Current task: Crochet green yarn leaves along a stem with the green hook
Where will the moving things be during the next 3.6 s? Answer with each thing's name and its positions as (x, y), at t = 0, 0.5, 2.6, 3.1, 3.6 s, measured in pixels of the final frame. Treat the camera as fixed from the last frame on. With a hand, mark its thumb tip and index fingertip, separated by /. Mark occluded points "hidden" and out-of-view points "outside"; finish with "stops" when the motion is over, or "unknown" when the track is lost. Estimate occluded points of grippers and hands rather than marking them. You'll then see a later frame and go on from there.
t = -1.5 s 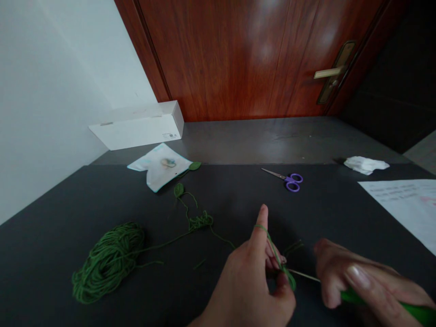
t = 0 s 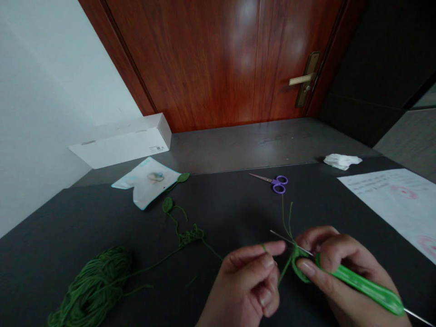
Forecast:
green-handled crochet hook: (356, 282) (355, 280) hidden (342, 308) (351, 311)
green crochet leaf piece with wire stem: (298, 264) (294, 271) hidden (284, 275) (296, 299)
left hand: (274, 256)/(282, 248) (281, 284)/(296, 312) unknown

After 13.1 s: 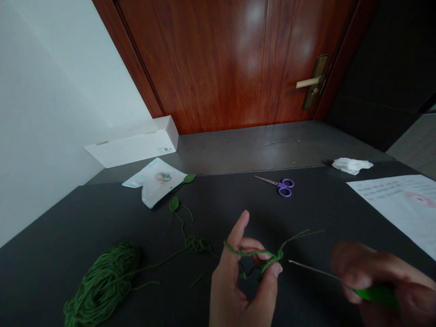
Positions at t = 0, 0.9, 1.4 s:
green-handled crochet hook: (371, 293) (337, 284) (320, 279)
left hand: (269, 262)/(246, 216) (273, 259)/(252, 217) (280, 263)/(263, 225)

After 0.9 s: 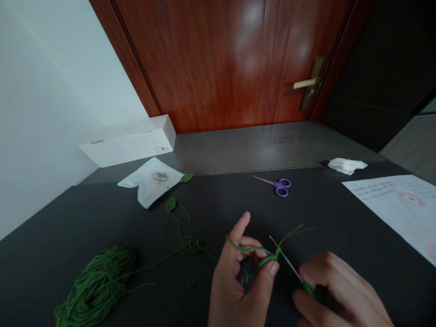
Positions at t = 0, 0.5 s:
green-handled crochet hook: (332, 283) (315, 279)
left hand: (269, 259)/(249, 218) (276, 263)/(260, 226)

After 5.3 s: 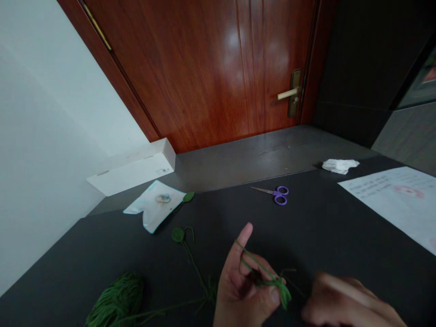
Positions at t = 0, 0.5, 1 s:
green crochet leaf piece with wire stem: (281, 291) (294, 294) (288, 309)
left hand: (281, 289)/(250, 229) (289, 293)/(257, 228) (277, 275)/(259, 233)

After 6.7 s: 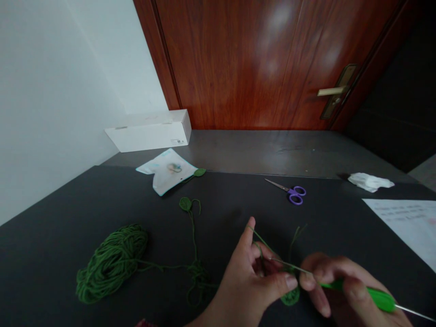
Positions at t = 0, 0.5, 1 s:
left hand: (299, 283)/(251, 222) (298, 277)/(253, 218) (280, 247)/(255, 216)

